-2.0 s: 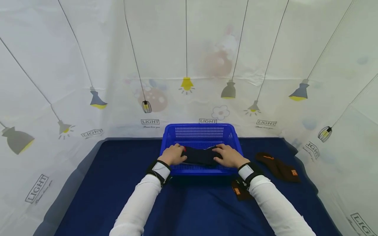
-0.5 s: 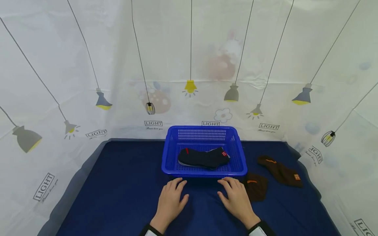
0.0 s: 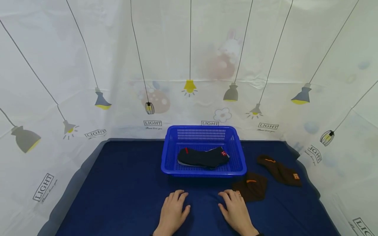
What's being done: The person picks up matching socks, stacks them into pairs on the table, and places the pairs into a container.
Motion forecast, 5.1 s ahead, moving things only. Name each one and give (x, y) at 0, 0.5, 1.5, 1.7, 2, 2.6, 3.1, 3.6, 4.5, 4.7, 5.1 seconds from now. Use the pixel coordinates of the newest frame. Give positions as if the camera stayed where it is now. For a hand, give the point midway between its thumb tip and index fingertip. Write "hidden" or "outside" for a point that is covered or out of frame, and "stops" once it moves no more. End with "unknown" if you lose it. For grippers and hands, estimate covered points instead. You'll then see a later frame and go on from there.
brown sock with orange logo: (252, 187) (252, 187) (248, 186) (247, 185) (245, 188) (237, 194) (218, 196) (209, 198) stops
left hand: (189, 195) (188, 198) (190, 198) (190, 199) (190, 201) (191, 202) (190, 203) stops
right hand: (218, 195) (234, 186) (243, 182) (243, 183) (244, 186) (238, 190) (220, 190) (209, 192) (199, 198) (197, 204) (196, 206)

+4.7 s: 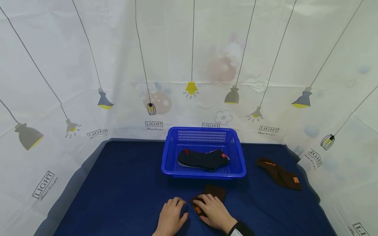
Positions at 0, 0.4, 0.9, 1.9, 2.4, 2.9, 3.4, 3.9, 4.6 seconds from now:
brown sock with orange logo: (210, 196) (210, 196) (211, 197) (184, 191) (173, 191) (177, 195) (187, 196) (196, 200) (207, 202)
left hand: (188, 205) (187, 205) (186, 205) (182, 202) (175, 199) (170, 196) (173, 197) (175, 197) (189, 196)
right hand: (196, 205) (195, 207) (197, 206) (185, 190) (174, 186) (177, 179) (193, 182) (205, 189) (221, 191)

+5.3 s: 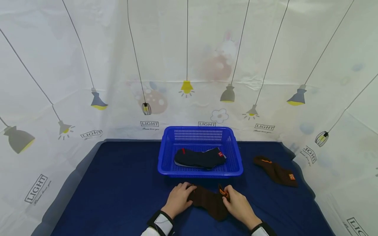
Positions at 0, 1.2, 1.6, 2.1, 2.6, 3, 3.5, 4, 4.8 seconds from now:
brown sock with orange logo: (207, 201) (206, 203) (201, 205) (201, 206) (201, 206) stops
left hand: (194, 191) (186, 197) (180, 198) (179, 197) (181, 197) (182, 200) stops
right hand: (223, 191) (223, 191) (219, 194) (221, 194) (219, 192) (211, 198) (210, 200) (210, 201) (215, 195)

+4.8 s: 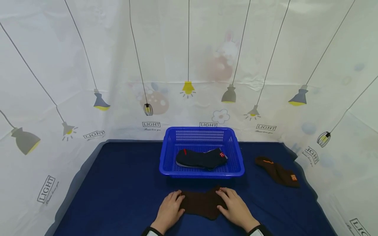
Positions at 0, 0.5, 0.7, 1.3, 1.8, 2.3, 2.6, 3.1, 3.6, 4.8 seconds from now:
brown sock with orange logo: (277, 172) (277, 172) (277, 172) (277, 172) (277, 172) (277, 172) (269, 165) (271, 165) (270, 167) (264, 177)
right hand: (216, 195) (233, 184) (241, 180) (255, 170) (266, 169) (271, 166) (268, 165) (270, 168) (274, 171) (269, 180)

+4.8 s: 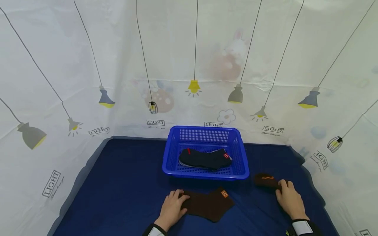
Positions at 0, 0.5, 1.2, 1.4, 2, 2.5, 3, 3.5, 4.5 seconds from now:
brown sock with orange logo: (271, 182) (262, 187) (245, 192) (237, 194) (219, 195) (208, 194) (207, 195) (207, 197) (200, 200)
right hand: (274, 184) (266, 188) (250, 191) (245, 191) (226, 190) (216, 188) (215, 189) (207, 187) (200, 194)

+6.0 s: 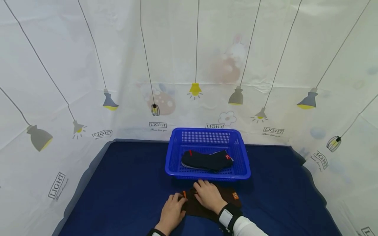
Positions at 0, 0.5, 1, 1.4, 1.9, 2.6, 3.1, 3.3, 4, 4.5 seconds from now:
brown sock with orange logo: (194, 193) (201, 194) (211, 195) (212, 196) (213, 197) (212, 197) (209, 196) (207, 194) (204, 201) (207, 200)
left hand: (187, 202) (190, 197) (199, 186) (200, 186) (200, 188) (195, 190) (186, 188) (181, 189) (176, 201) (187, 203)
right hand: (195, 187) (203, 186) (222, 190) (223, 191) (225, 192) (226, 191) (228, 185) (228, 186) (226, 196) (227, 205)

